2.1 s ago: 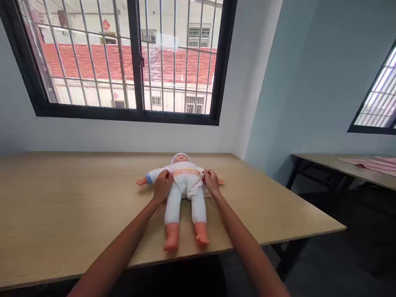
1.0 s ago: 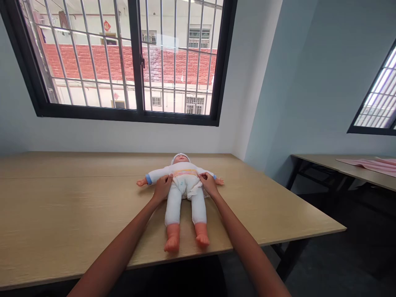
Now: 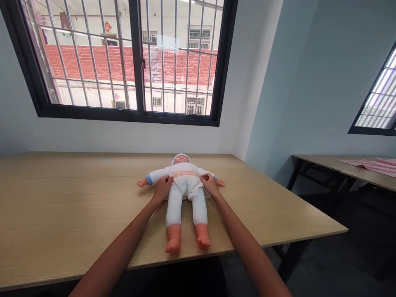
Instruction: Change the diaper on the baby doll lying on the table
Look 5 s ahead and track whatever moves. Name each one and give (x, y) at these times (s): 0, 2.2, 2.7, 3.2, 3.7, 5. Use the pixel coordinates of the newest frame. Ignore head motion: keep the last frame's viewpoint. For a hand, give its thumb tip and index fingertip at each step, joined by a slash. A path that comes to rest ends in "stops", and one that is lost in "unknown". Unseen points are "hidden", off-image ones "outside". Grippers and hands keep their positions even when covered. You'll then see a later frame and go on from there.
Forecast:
left hand: (172, 177)/(171, 184) (173, 176)/(170, 180) (172, 176)/(170, 181) (173, 176)/(170, 181) (196, 178)/(196, 181) (207, 190)/(207, 190)
right hand: (199, 177)/(202, 178) (199, 178)/(201, 179) (202, 173)/(205, 172) (200, 181)/(204, 178) (207, 196)/(206, 187) (206, 175)/(209, 172)

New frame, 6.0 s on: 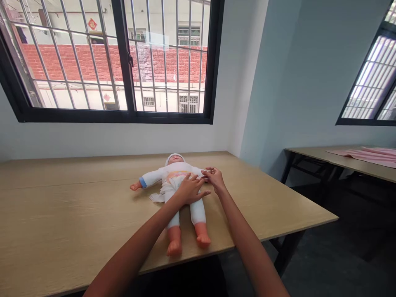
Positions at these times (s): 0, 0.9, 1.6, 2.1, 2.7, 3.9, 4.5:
left hand: (210, 193)/(204, 186) (211, 193)/(209, 195) (211, 193)/(201, 184) (161, 185)/(159, 186) (159, 188)/(158, 189) (157, 184)/(157, 180) (157, 179)/(159, 178)
right hand: (201, 171)/(207, 169) (194, 173)/(197, 170) (208, 168)/(206, 170) (205, 170)/(204, 173) (155, 201)/(157, 193) (167, 181)/(164, 180) (165, 178)/(165, 182)

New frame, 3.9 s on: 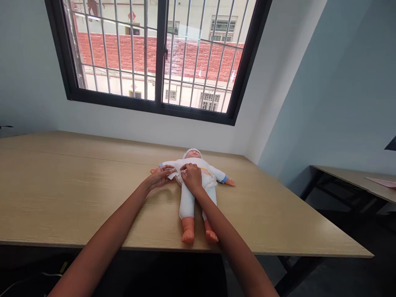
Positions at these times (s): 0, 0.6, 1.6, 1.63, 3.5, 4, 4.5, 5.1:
left hand: (175, 173)/(174, 170) (176, 168)/(176, 168) (187, 180)/(187, 172) (187, 180)/(187, 172) (160, 168)/(158, 169) (157, 166)/(154, 168) (159, 167)/(154, 167) (155, 167)/(153, 167)
right hand: (184, 173)/(181, 171) (182, 169)/(181, 173) (196, 167)/(195, 159) (197, 167)/(196, 159) (232, 178)/(232, 179) unknown

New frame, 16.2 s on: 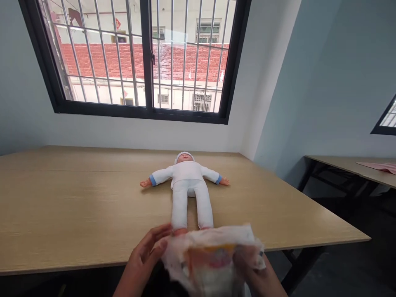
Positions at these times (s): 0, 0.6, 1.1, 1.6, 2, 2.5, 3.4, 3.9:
baby doll in white outfit: (187, 177) (187, 177) (187, 178) (187, 178) (186, 176) (187, 167) (191, 165) (191, 177)
white diaper with orange band: hidden (203, 255) (192, 274) (213, 275) (274, 219) (239, 204) (187, 204) (190, 195)

